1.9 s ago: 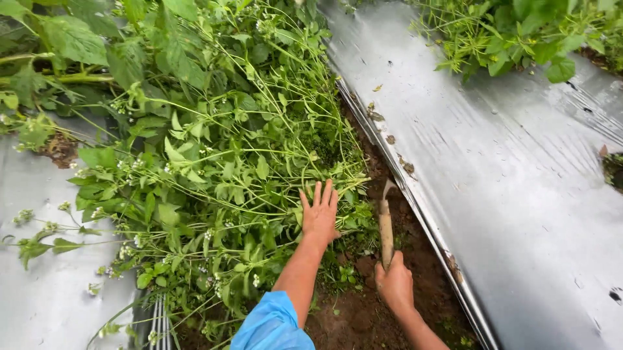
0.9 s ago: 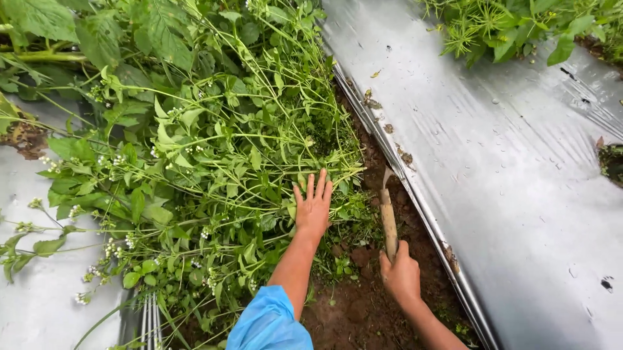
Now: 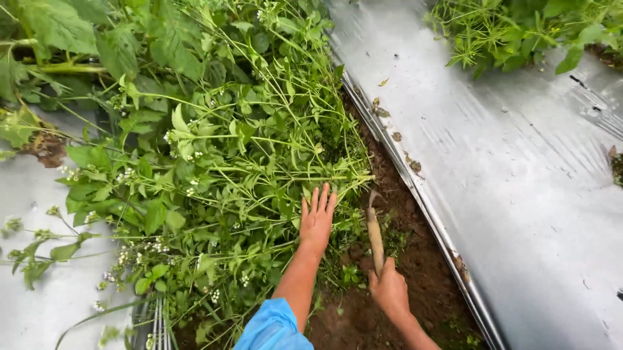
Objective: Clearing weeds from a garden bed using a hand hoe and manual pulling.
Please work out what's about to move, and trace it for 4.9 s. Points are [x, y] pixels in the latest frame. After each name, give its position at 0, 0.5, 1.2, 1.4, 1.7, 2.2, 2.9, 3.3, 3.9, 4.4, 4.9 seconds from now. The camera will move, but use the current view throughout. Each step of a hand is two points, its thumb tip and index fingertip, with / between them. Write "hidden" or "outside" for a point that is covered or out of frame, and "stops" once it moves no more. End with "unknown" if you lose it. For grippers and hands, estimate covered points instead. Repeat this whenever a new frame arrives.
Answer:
hand hoe with wooden handle: [374, 228] [403, 223] [386, 292] [403, 266] [391, 289] [392, 265] [372, 224] [381, 218] [399, 155] [372, 183] [380, 213]
bunch of white-flowered weeds: [234, 192] [234, 192] [234, 192] [234, 192] [234, 192] [234, 192] [240, 184] [233, 191] [232, 186] [225, 199] [229, 205]
left hand: [308, 221]/[336, 188] [305, 222]/[337, 187] [302, 221]/[337, 187] [302, 221]/[336, 187] [303, 220]/[337, 186] [303, 224]/[336, 189] [300, 237]/[323, 207] [316, 237]/[327, 205] [317, 196]/[307, 173] [312, 205]/[303, 185] [311, 212]/[304, 191]
right hand: [372, 268]/[383, 266] [398, 267]/[406, 265] [378, 333]/[391, 328] [387, 310]/[398, 311] [388, 334]/[403, 326] [388, 306]/[397, 308] [364, 270]/[373, 270] [374, 265]/[379, 263] [383, 203]/[391, 203] [365, 227]/[378, 222] [376, 253]/[386, 247]

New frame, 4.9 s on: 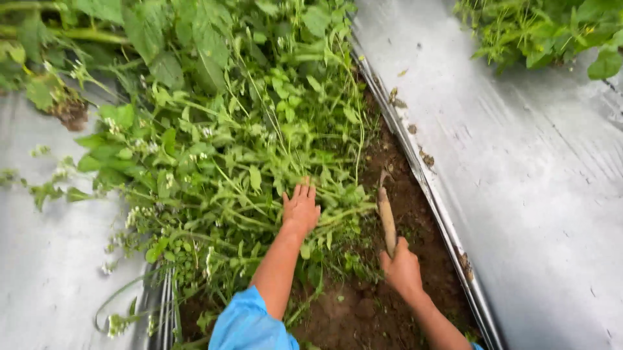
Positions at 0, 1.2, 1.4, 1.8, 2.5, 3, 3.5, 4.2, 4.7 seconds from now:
hand hoe with wooden handle: [386, 211] [366, 209] [370, 228] [408, 124] [388, 176] [355, 207] [359, 259] [323, 320] [378, 268]
bunch of white-flowered weeds: [238, 192] [234, 186] [235, 185] [232, 180] [232, 185] [232, 180] [246, 187] [234, 205] [230, 205]
left hand: [317, 206]/[311, 185] [307, 211]/[309, 186] [308, 212]/[309, 185] [303, 206]/[309, 181] [298, 212]/[306, 184] [337, 231]/[324, 208] [311, 238]/[342, 213] [286, 264]/[289, 268] [284, 274]/[300, 260]
right hand: [379, 251]/[389, 245] [366, 250]/[375, 244] [366, 267]/[375, 263] [385, 176]/[393, 176] [366, 217]/[374, 218] [362, 248]/[369, 244] [362, 308]/[369, 304] outside/[345, 341] [363, 315]/[375, 306]

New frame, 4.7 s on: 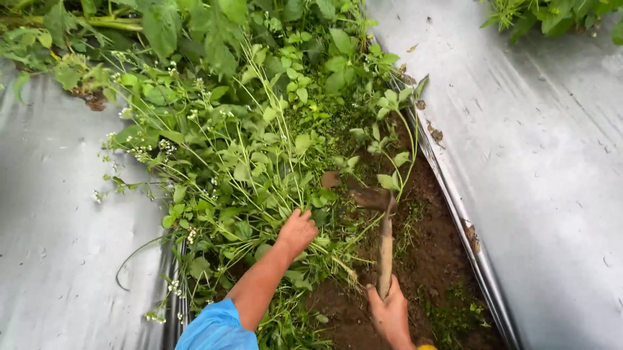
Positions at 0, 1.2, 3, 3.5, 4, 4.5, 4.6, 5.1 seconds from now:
hand hoe with wooden handle: [386, 238] [390, 238] [375, 280] [407, 267] [366, 235] [360, 238] [363, 235] [366, 256]
bunch of white-flowered weeds: [243, 175] [244, 175] [253, 162] [316, 110] [320, 143] [319, 154] [323, 153] [326, 157]
left hand: [295, 243]/[310, 230] [311, 255]/[317, 242] [337, 228]/[303, 216] [327, 216]/[322, 203] [330, 246]/[300, 228] [320, 269]/[310, 253] [320, 270]/[308, 250] [321, 276]/[321, 279]
right hand: [370, 281]/[383, 275] [372, 279]/[377, 280] [359, 326]/[369, 317] [382, 304]/[388, 305] [356, 275]/[361, 276] [355, 280]/[358, 282] [360, 279]/[364, 272] [361, 299]/[372, 289]

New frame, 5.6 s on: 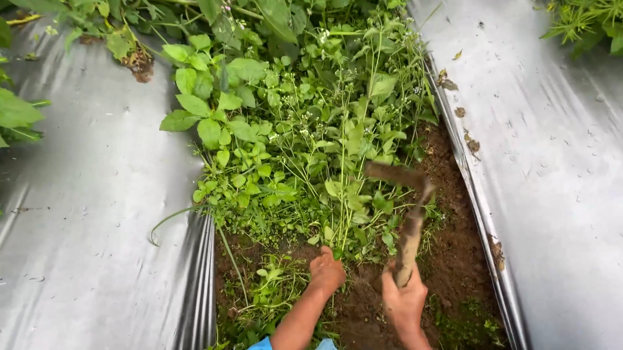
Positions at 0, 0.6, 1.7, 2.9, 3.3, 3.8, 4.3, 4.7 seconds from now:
hand hoe with wooden handle: [412, 226] [374, 240] [404, 254] [373, 230] [369, 255] [400, 234] [354, 253] [465, 261]
bunch of white-flowered weeds: [355, 156] [353, 154] [349, 154] [344, 145] [346, 158] [346, 156] [351, 157] [353, 159]
left hand: [332, 273]/[334, 272] [333, 278]/[326, 255] [333, 279]/[323, 251] [328, 277]/[322, 250] [322, 290]/[321, 261] [318, 296]/[318, 266] [316, 296]/[317, 268] [324, 288]/[323, 293]
right hand: [385, 270]/[388, 268] [375, 290]/[378, 282] [389, 292]/[393, 275] [372, 278]/[372, 267] [371, 304]/[372, 302] [378, 279]/[378, 275] [363, 301]/[364, 290] [398, 292]/[399, 287]

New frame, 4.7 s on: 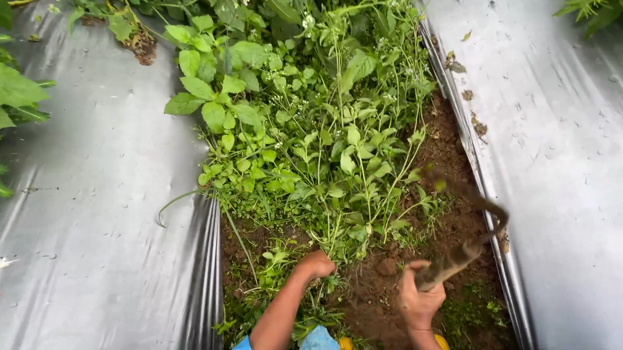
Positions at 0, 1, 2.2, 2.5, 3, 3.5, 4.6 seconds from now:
hand hoe with wooden handle: [467, 245] [384, 254] [423, 244] [379, 261] [426, 235] [377, 263] [406, 233]
bunch of white-flowered weeds: [356, 144] [349, 149] [347, 147] [342, 149] [348, 145] stops
left hand: [327, 272]/[326, 277] [321, 263]/[311, 268] [315, 269]/[318, 273] [319, 270]/[321, 276] [320, 269]/[323, 276] [318, 271]/[319, 277] [317, 277]/[314, 268]
right hand: [400, 275]/[402, 270] [377, 300]/[383, 290] [386, 282]/[388, 279] [374, 307]/[385, 294] [387, 274]/[390, 270] [374, 308]/[391, 295] [374, 270]/[375, 267]

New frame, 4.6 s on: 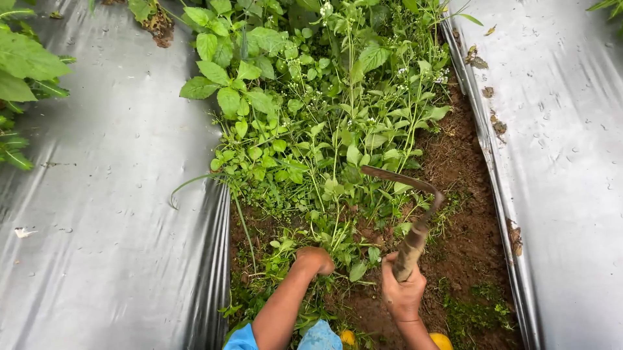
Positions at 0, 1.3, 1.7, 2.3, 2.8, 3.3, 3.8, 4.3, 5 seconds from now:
hand hoe with wooden handle: [419, 228] [387, 241] [382, 244] [442, 235] [399, 248] [422, 231] [427, 244] [422, 211] [350, 238]
bunch of white-flowered weeds: [362, 134] [363, 132] [363, 132] [363, 132] [378, 120] [371, 116] [384, 111] [378, 115] [315, 175]
left hand: [325, 267]/[322, 258] [280, 258]/[287, 213] [298, 281]/[287, 295] [348, 221]/[324, 203] [382, 194]/[341, 167] [385, 188]/[343, 165] [403, 177]/[362, 159] [374, 181]/[350, 161] [296, 251]/[270, 223]
right hand: [384, 263]/[385, 260] [368, 284]/[369, 280] [367, 288]/[366, 284] [406, 261]/[408, 265] [368, 276]/[366, 280] [389, 256]/[390, 259] [394, 265]/[395, 270] [387, 235]/[388, 238] [327, 269]/[329, 279]

